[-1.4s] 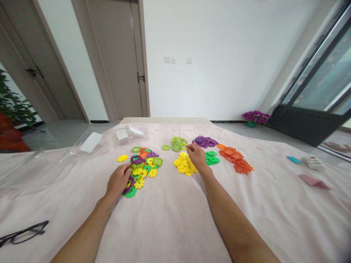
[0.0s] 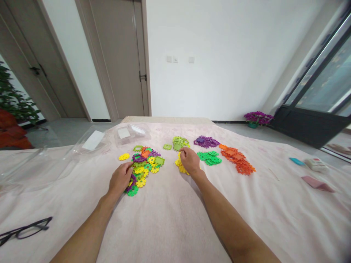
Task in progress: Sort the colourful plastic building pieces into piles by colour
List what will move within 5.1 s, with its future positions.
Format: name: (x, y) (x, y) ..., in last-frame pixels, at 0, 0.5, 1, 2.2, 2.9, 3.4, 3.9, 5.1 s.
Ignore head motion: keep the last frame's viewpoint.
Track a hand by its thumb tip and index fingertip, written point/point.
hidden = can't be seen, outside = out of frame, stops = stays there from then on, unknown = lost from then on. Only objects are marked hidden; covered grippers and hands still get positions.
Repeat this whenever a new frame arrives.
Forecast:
yellow flower piece: (155, 169) (155, 169) (152, 172) (186, 155) hidden hidden hidden hidden
yellow flower piece: (124, 156) (124, 156) (124, 156) (124, 156) hidden hidden hidden (134, 160)
lime green square piece: (160, 160) (160, 160) (160, 160) (160, 160) (160, 158) (164, 154) (173, 150) (174, 149)
left hand: (131, 167)/(133, 163) (131, 167)/(133, 162) (136, 168)/(138, 163) (123, 164)/(119, 159) (136, 155)/(137, 153) unknown
right hand: (183, 153)/(179, 152) (169, 159)/(167, 160) (152, 175)/(149, 171) (184, 153)/(181, 149) (162, 165)/(163, 164) (172, 154)/(170, 158) (177, 150)/(176, 146) (173, 161)/(174, 163)

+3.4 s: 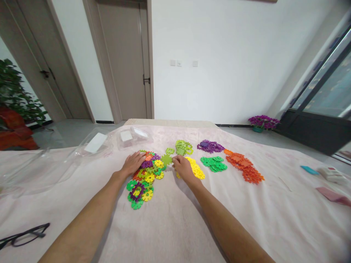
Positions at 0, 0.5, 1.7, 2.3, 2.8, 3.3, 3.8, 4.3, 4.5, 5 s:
lime green square piece: (167, 159) (176, 155) (177, 154) (177, 154) (177, 154) (177, 154) hidden hidden hidden hidden
lime green building piece: hidden hidden (157, 172) (157, 172) (154, 171) (152, 170) (175, 153) hidden hidden hidden
right hand: (174, 159)/(173, 163) (180, 155)/(179, 151) (175, 166)/(177, 168) (158, 175)/(155, 169) (156, 174)/(155, 172) (156, 172)/(155, 171) (179, 153)/(177, 149) (170, 164)/(164, 158) (164, 171)/(159, 162) (162, 168)/(160, 169)

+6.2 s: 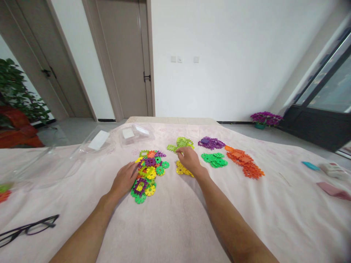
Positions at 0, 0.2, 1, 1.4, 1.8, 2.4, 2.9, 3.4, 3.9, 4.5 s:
green flower piece: (165, 165) (165, 164) (195, 151) hidden hidden hidden hidden hidden hidden hidden
green flower piece: (160, 171) (160, 171) (160, 171) (160, 171) (160, 171) (160, 170) (187, 151) hidden hidden hidden
right hand: (180, 153)/(176, 153) (169, 164)/(166, 160) (198, 150)/(194, 147) (216, 152)/(213, 148) (174, 159)/(172, 158) (162, 171)/(162, 168) (190, 150)/(188, 150) (215, 152)/(212, 151) (177, 155)/(174, 154) (157, 171)/(153, 164)

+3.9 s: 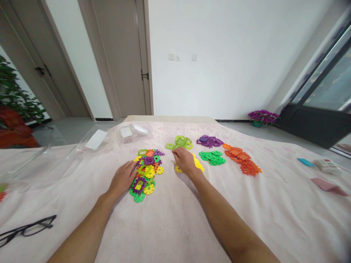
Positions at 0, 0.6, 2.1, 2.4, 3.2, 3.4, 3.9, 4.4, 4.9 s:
lime green square frame piece: hidden hidden (156, 165) (156, 165) (168, 154) (177, 149) hidden hidden hidden
yellow flower piece: hidden hidden hidden hidden (158, 166) (158, 166) (158, 166) (158, 165) (179, 154)
left hand: (135, 170)/(137, 163) (139, 170)/(142, 162) (151, 174)/(148, 158) (144, 168)/(143, 158) (138, 168)/(141, 164) stops
right hand: (175, 153)/(172, 153) (156, 169)/(152, 162) (194, 145)/(192, 142) (167, 158)/(164, 156) (171, 153)/(171, 157) (180, 148)/(178, 147) (161, 167)/(156, 161) (161, 166)/(159, 166) (183, 150)/(183, 156)

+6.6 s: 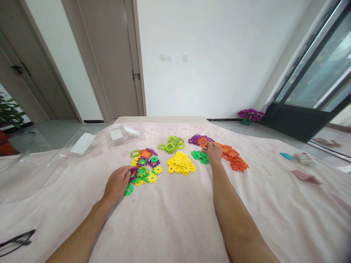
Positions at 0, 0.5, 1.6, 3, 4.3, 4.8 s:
orange flower piece: (203, 142) (217, 145) hidden hidden hidden hidden
yellow flower piece: (158, 170) (158, 170) (151, 168) hidden hidden hidden
right hand: (209, 143)/(206, 145) (211, 145)/(212, 140) (150, 170)/(149, 170) (145, 178)/(146, 174) (210, 149)/(207, 146) (179, 151)/(176, 150)

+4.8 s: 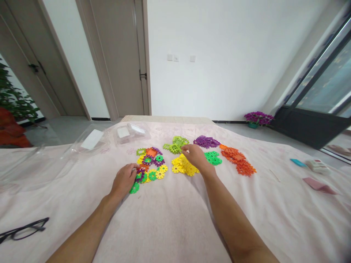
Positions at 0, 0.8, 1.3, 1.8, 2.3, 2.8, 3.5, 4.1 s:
yellow flower piece: (163, 169) (162, 169) (162, 168) (185, 151) hidden hidden hidden hidden
green flower piece: (152, 176) (152, 176) (152, 176) (152, 176) (152, 176) (153, 175) (188, 150) hidden
right hand: (184, 152)/(181, 150) (159, 176)/(161, 167) (163, 169)/(162, 168) (188, 150)/(186, 152) (161, 168)/(160, 169) (154, 178)/(155, 173) (192, 148)/(189, 148) (190, 147)/(187, 146)

